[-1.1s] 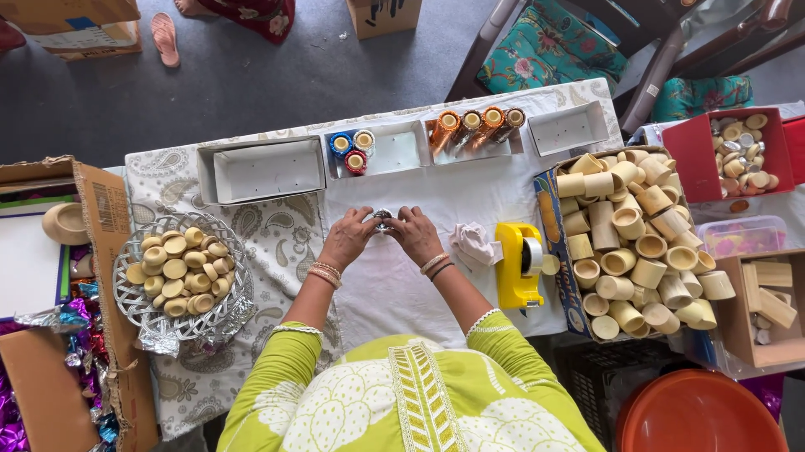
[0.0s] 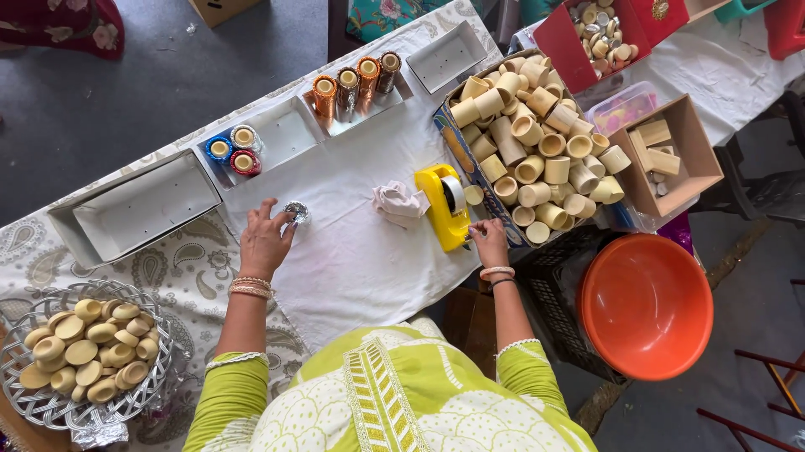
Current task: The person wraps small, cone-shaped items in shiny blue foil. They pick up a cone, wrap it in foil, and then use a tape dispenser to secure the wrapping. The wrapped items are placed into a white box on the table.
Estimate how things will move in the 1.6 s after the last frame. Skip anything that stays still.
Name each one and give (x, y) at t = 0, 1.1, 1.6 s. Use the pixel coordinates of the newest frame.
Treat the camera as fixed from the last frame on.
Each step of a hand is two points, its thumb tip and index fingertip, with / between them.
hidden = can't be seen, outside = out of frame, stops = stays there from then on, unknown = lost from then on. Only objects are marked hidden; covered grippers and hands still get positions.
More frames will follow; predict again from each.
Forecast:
right hand: (469, 230)/(472, 227) (481, 243)/(479, 241) (481, 245)/(480, 243)

